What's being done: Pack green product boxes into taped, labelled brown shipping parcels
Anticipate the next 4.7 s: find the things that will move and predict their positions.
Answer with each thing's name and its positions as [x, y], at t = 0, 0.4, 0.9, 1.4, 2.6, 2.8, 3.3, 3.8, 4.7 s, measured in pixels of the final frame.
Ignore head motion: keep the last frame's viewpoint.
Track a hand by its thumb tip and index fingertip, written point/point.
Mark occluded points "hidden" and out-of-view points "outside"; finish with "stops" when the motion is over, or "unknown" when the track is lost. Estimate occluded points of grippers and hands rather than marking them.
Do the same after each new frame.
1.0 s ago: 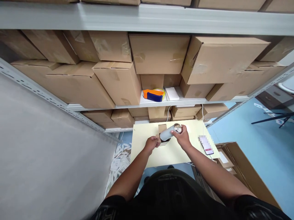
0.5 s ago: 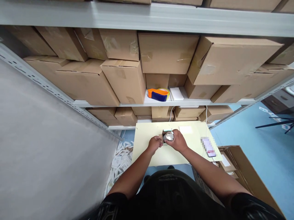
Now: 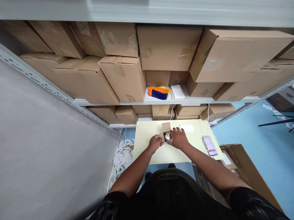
green and white product box: [166, 138] [168, 137] [168, 137] [167, 137] [169, 135] [168, 134] [167, 140] [148, 130] [145, 124]
left hand: [164, 137]/[162, 139] [164, 137]/[164, 137] [165, 133]/[161, 125] [165, 140]/[166, 138] [172, 140]/[167, 136] [170, 139]/[167, 135] [167, 147]/[162, 139] [149, 137]/[145, 131] [137, 144]/[137, 143]
right hand: [167, 140]/[170, 133] [171, 138]/[172, 132] [170, 141]/[169, 135] [170, 142]/[170, 136] [174, 148]/[172, 144] [177, 153]/[176, 152] [169, 148]/[167, 141] [151, 138]/[150, 133] [159, 102]/[161, 94]

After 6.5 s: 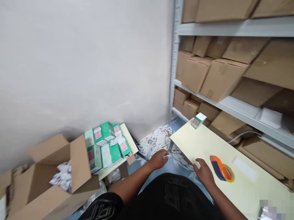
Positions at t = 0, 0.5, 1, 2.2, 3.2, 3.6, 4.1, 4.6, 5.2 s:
brown shipping box with white labels: hidden outside outside outside [9, 184] [141, 145] [185, 130] [201, 129] [203, 129]
left hand: [167, 159]/[169, 156] [108, 180]/[111, 174] [39, 194]/[43, 188] outside outside [112, 142]/[118, 137] [169, 118]/[172, 118] [191, 117]/[194, 118] [189, 122]/[193, 118]
right hand: [194, 164]/[194, 161] [145, 166]/[148, 162] [109, 159]/[113, 157] [83, 172]/[91, 168] [91, 164]/[101, 145] [174, 141]/[183, 133] [202, 142]/[206, 142] [204, 147]/[216, 145] [206, 147]/[215, 139]

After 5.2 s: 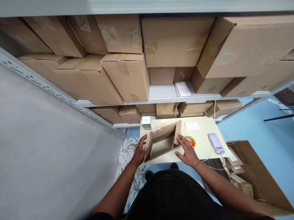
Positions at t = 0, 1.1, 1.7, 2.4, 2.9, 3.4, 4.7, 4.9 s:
orange and blue tape dispenser: [190, 142] [190, 142] [190, 142] [190, 142] [186, 143] [186, 140] [161, 146] [162, 146]
brown shipping box with white labels: [163, 142] [165, 151] [164, 153] [163, 153] [164, 153] [164, 150] [161, 159] [161, 159]
left hand: [147, 147]/[146, 135] [147, 147]/[150, 146] [151, 151]/[151, 151] [154, 150]/[154, 146] [157, 155]/[159, 150] [158, 153]/[159, 148] [141, 148]/[148, 150] [144, 148]/[148, 151]
right hand: [176, 151]/[177, 139] [178, 153]/[180, 150] [177, 151]/[181, 151] [175, 152]/[173, 144] [188, 149]/[186, 143] [189, 147]/[189, 145] [157, 148]/[166, 151] [157, 148]/[166, 151]

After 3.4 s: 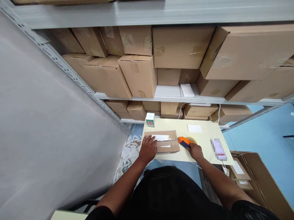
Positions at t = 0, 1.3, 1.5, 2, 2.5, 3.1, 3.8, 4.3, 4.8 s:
orange and blue tape dispenser: [187, 142] [155, 143] [157, 143] [158, 142] [161, 143] [161, 143] [173, 138] [191, 143] [197, 151]
brown shipping box with white labels: [162, 142] [157, 150] [157, 150] [159, 149] [163, 148] [164, 148] [161, 145] [163, 143] [161, 143]
left hand: [156, 146]/[158, 142] [141, 137]/[147, 141] [143, 137]/[147, 142] [139, 137]/[142, 141] [144, 142]/[146, 142] [143, 142]/[145, 141] [154, 156]/[150, 137] [155, 154]/[151, 136] [152, 152]/[150, 137]
right hand: [188, 147]/[189, 146] [155, 139]/[163, 144] [155, 139]/[163, 144] [157, 138]/[166, 143] [159, 138]/[167, 143] [158, 138]/[166, 143] [169, 134]/[179, 139] [188, 138]/[195, 141] [199, 143]/[198, 149]

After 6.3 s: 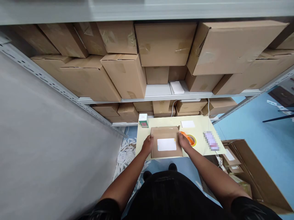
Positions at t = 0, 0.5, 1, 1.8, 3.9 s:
brown shipping box with white labels: [166, 142] [165, 144] [169, 145] [154, 170] outside
left hand: [151, 135]/[154, 137] [152, 150]/[150, 145] [153, 152]/[152, 145] outside/[132, 214] unknown
right hand: [180, 132]/[177, 136] [178, 146]/[177, 144] unknown

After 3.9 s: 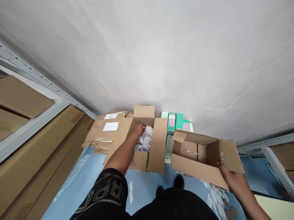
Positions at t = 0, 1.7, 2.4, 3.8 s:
brown shipping box with white labels: [204, 158] outside outside outside

